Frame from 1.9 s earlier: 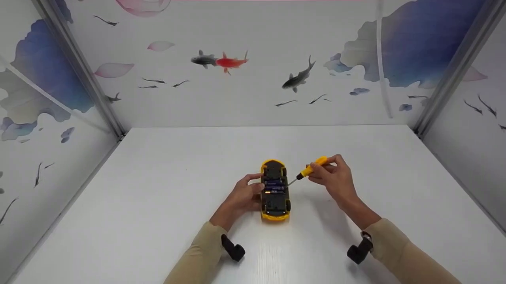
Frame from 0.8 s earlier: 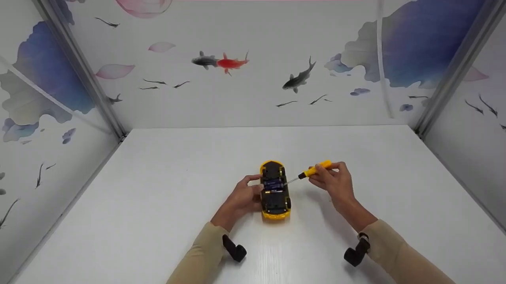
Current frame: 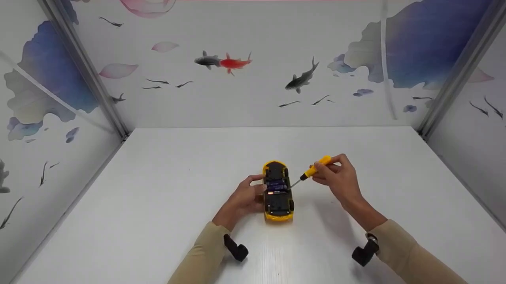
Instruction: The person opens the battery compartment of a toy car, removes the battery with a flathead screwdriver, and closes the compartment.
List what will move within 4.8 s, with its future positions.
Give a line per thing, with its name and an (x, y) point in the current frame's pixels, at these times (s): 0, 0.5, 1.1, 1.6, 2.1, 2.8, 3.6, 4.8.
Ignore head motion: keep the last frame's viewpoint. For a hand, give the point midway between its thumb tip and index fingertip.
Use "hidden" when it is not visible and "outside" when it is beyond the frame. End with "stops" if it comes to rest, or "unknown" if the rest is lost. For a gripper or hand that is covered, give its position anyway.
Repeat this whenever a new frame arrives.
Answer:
yellow-handled screwdriver: (311, 170) (306, 172) (303, 174) (311, 175) (310, 176) (306, 175) (314, 177) (346, 162)
right hand: (321, 164) (312, 166) (310, 168) (323, 168) (318, 170) (313, 167) (327, 170) (351, 148)

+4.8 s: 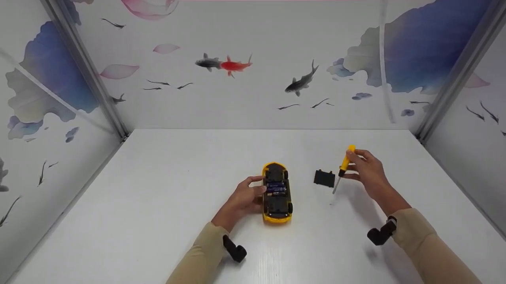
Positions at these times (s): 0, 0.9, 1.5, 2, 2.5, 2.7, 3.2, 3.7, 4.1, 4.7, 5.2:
yellow toy car: (277, 192) (277, 192) (277, 193) (276, 192) (274, 191) (274, 190) (274, 190) (273, 185) (279, 187) (281, 182) (284, 185)
yellow-handled screwdriver: (345, 165) (360, 174) (360, 180) stops
black and gold battery: (276, 194) (276, 194) (276, 194) (276, 193) (273, 191) (273, 190) (273, 189) (273, 184) (278, 186) (280, 181) (283, 185)
dark blue battery: (276, 190) (276, 190) (276, 190) (276, 189) (273, 188) (273, 186) (274, 185) (273, 180) (279, 182) (281, 177) (285, 181)
dark blue battery: (276, 185) (276, 185) (276, 185) (276, 185) (274, 184) (274, 182) (274, 181) (274, 176) (280, 178) (281, 173) (286, 177)
right hand: (349, 151) (364, 165) (364, 174) (364, 174) (363, 174) (362, 174) (365, 173) (361, 165) (338, 168) (317, 165) (308, 161)

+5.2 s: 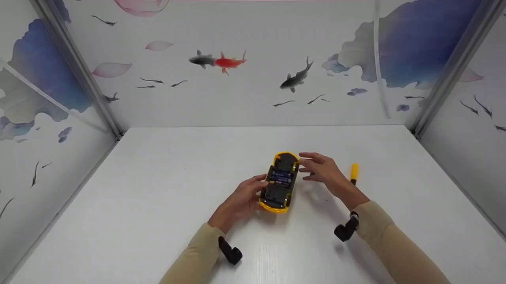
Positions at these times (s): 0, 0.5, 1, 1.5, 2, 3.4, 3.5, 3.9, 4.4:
left hand: (272, 179) (272, 182) (264, 183) (259, 177) stops
right hand: (303, 158) (302, 162) (310, 160) (314, 167) (313, 175) (316, 177) (316, 174) (305, 171) (286, 174)

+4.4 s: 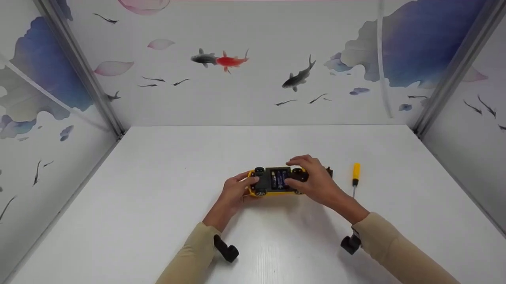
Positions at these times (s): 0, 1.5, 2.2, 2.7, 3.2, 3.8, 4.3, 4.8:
yellow toy car: (278, 181) (275, 187) (275, 186) (279, 184) (278, 183) (269, 182) (269, 185) (270, 186)
black and gold battery: (274, 180) (278, 182) (278, 178) (288, 173) (307, 172) (320, 183) (321, 190) (322, 192)
dark blue battery: (279, 179) (283, 182) (282, 182) (281, 183) (277, 182) (267, 180) (268, 183) (269, 184)
dark blue battery: (284, 177) hidden hidden hidden (282, 182) (272, 180) (273, 183) (274, 184)
right hand: (289, 173) (280, 186) (282, 180) (290, 176) (309, 174) (321, 184) stops

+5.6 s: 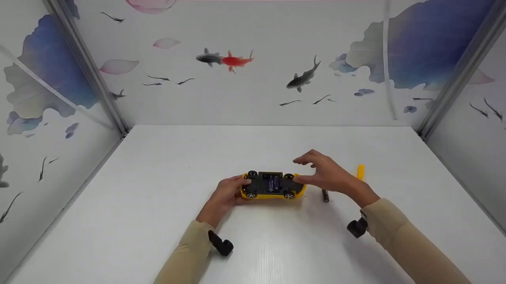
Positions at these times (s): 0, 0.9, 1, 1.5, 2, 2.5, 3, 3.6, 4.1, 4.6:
right hand: (297, 172) (275, 184) (275, 185) (275, 187) (277, 190) (277, 190) (277, 189) (274, 186) (275, 189) (279, 181)

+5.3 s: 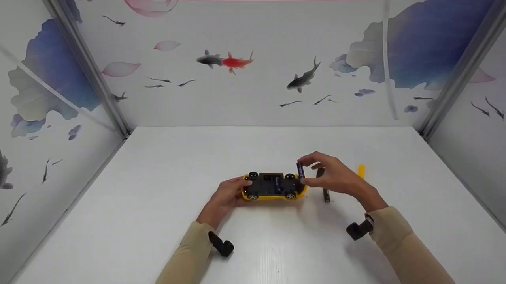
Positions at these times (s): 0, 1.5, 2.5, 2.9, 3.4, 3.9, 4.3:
dark blue battery: (301, 172) (333, 191) (331, 197) hidden hidden hidden hidden
right hand: (303, 174) (334, 194) (318, 180) (297, 180) (283, 185) stops

